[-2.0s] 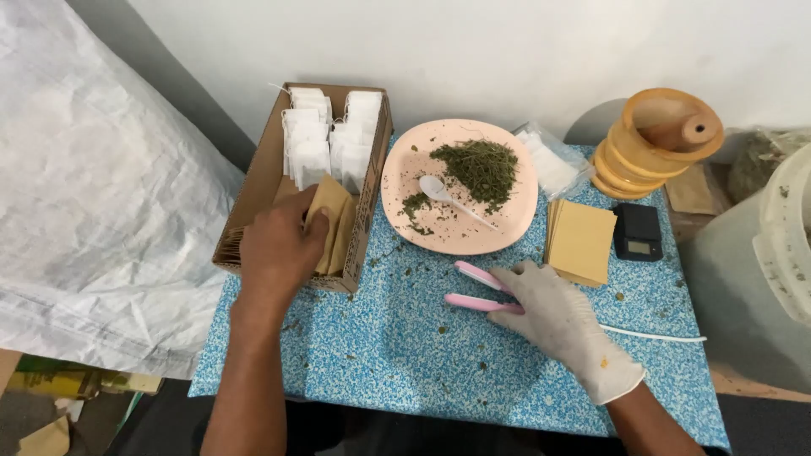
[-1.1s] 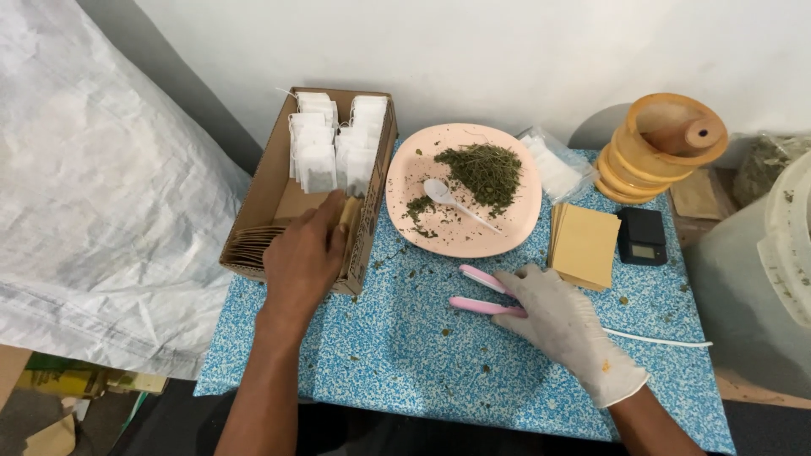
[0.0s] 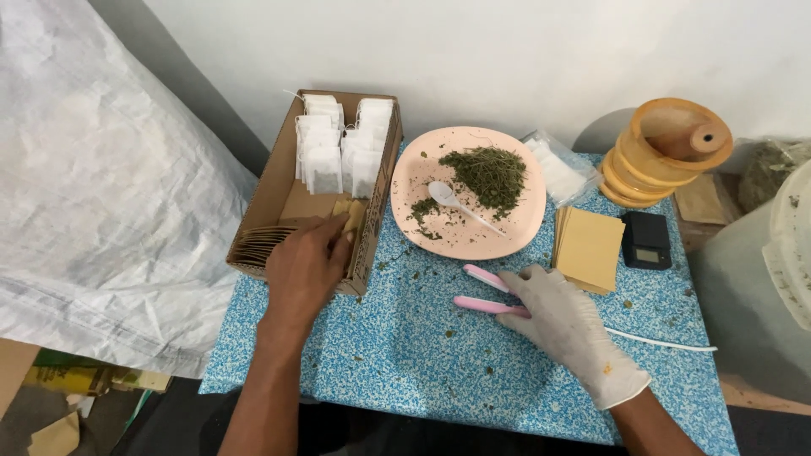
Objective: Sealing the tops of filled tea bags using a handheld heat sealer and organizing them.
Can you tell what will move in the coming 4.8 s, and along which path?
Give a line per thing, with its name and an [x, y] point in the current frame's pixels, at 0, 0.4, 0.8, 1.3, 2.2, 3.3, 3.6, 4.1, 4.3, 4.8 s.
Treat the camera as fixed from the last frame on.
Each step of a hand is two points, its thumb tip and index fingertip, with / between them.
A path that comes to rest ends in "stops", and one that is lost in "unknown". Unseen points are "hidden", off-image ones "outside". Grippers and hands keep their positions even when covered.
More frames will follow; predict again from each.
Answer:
white filled tea bag: hidden hidden hidden hidden [363, 174] [361, 174] [352, 165] [348, 146] [349, 142] [476, 290]
left hand: [350, 234]/[349, 217] [292, 214]/[299, 199] [295, 215]/[301, 199] [289, 199]/[289, 189] [370, 177]/[349, 172] [362, 172]/[347, 164] [351, 156]/[338, 154] [340, 138]/[327, 143] [339, 137]/[327, 141] [463, 287]/[460, 276]
right hand: [499, 320]/[502, 278] [470, 304]/[476, 274] [456, 336]/[464, 339] [455, 334]/[469, 341] [452, 338]/[470, 345] [452, 335]/[469, 344] [453, 334]/[471, 344] [453, 335]/[469, 344] [463, 323]/[472, 337] [485, 283]/[489, 265]

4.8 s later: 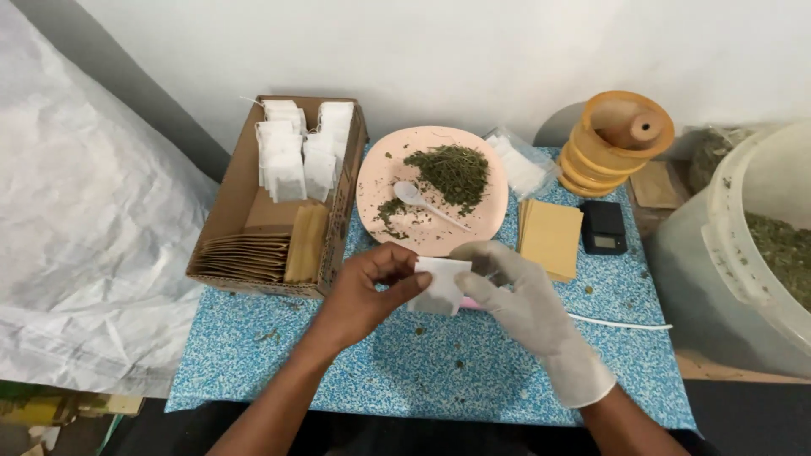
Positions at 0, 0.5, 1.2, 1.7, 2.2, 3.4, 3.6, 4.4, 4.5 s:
pink handheld heat sealer: [474, 303] [474, 303] [474, 303] [474, 303] [477, 291] [494, 264] stops
white filled tea bag: [438, 285] [447, 282] [436, 292] [402, 277] [403, 279] [467, 273] stops
left hand: [425, 283]/[423, 272] [432, 298]/[413, 295] [429, 301]/[425, 250] [399, 284]/[390, 228] [400, 286]/[387, 228] [459, 278]/[466, 226] stops
right hand: [446, 277]/[451, 259] [458, 275]/[455, 280] [448, 283]/[445, 291] [486, 282]/[497, 256] [470, 319]/[484, 278] [488, 288]/[491, 251] [485, 287]/[487, 253] stops

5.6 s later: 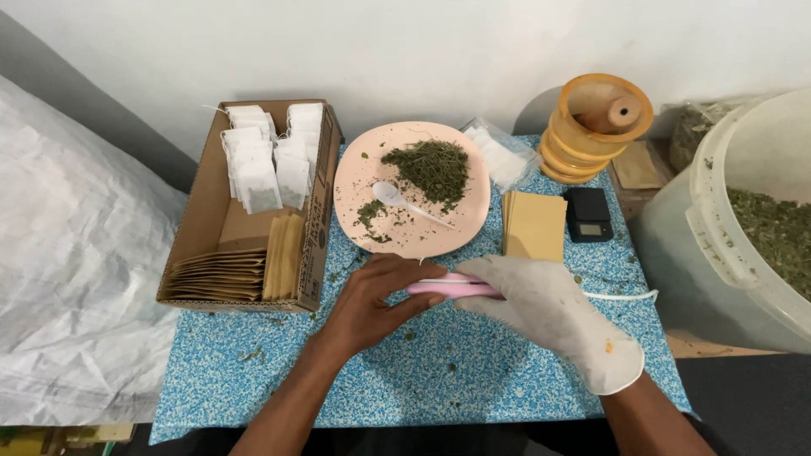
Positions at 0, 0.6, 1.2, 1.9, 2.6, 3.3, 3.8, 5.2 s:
pink handheld heat sealer: [461, 286] [459, 288] [452, 292] [445, 287] [452, 274] stops
left hand: [437, 299]/[444, 273] [435, 297]/[447, 278] [427, 301]/[447, 291] [423, 303]/[416, 265] [424, 290]/[426, 281] [418, 280]/[428, 282] [423, 288]/[429, 289] [423, 290]/[431, 287]
right hand: [463, 304]/[453, 273] [458, 305]/[449, 281] [450, 308]/[441, 285] [445, 303]/[434, 274] [445, 296]/[443, 264] [440, 302]/[437, 271] [440, 293]/[434, 280] [441, 286]/[455, 312]

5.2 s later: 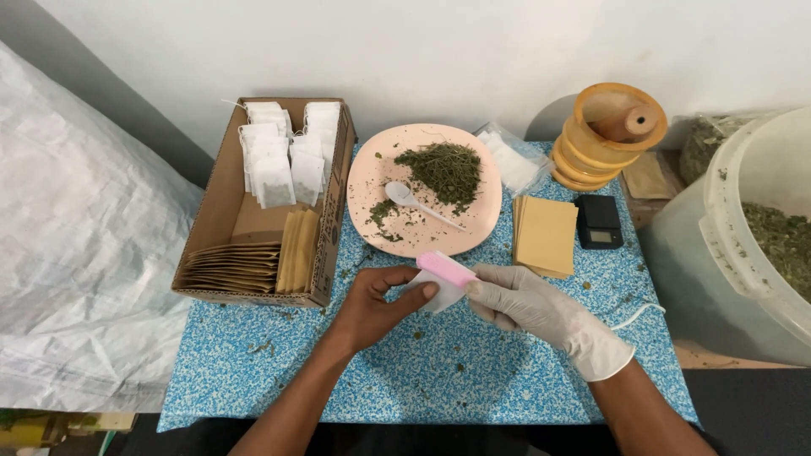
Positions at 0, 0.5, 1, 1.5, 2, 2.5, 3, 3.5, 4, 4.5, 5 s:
right hand: [453, 284]/[466, 310] [454, 282]/[461, 305] [450, 289]/[449, 284] [453, 297]/[450, 273] [453, 299]/[453, 267] [457, 296]/[454, 265] [453, 299]/[450, 264] [449, 295]/[448, 276] [452, 295]/[449, 273] [454, 296]/[445, 271] [451, 300]/[449, 265]

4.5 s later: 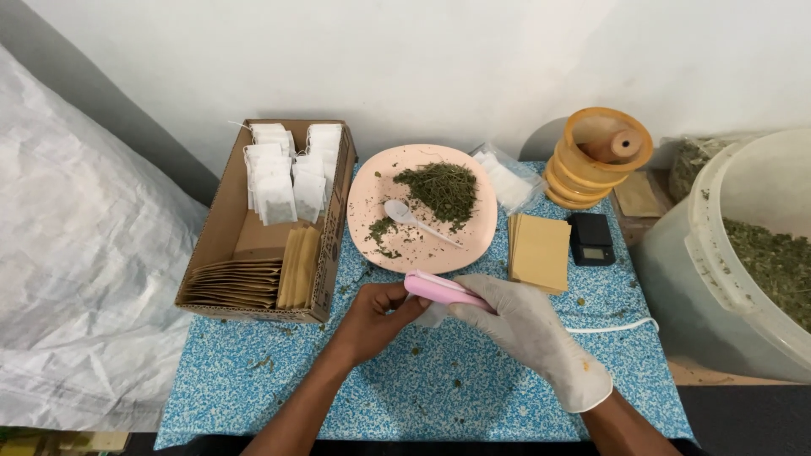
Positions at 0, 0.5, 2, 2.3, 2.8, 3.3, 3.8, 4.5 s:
left hand: [426, 302]/[439, 290] [434, 292]/[443, 301] [428, 288]/[438, 294] [436, 295]/[446, 298] [439, 299]/[446, 308] stops

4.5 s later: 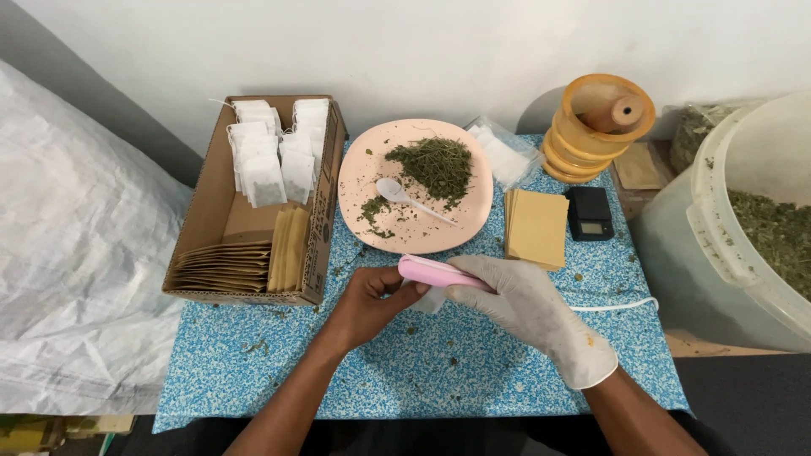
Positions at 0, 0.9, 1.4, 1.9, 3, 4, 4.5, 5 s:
pink handheld heat sealer: [451, 275] [474, 274] [467, 292] [473, 302] stops
white filled tea bag: [427, 294] [396, 258] [397, 258] [397, 257] [397, 256] [399, 258] [419, 286] [436, 311]
brown paper sachet: [537, 228] [537, 228] [537, 228] [537, 228] [540, 228] [525, 216] [468, 273] [439, 304]
left hand: [433, 279]/[437, 290] [397, 244]/[409, 247] [393, 248]/[406, 251] [396, 247]/[407, 257] [396, 249]/[406, 255] [396, 261]/[407, 255] [418, 285]/[431, 272] [436, 310]/[450, 302]
right hand: [448, 295]/[441, 264] [470, 295]/[472, 251] [464, 317]/[465, 272] [501, 270]/[520, 245] [533, 265]/[538, 258] [573, 231]/[546, 216] [505, 256]/[486, 256] [470, 285]/[451, 287]

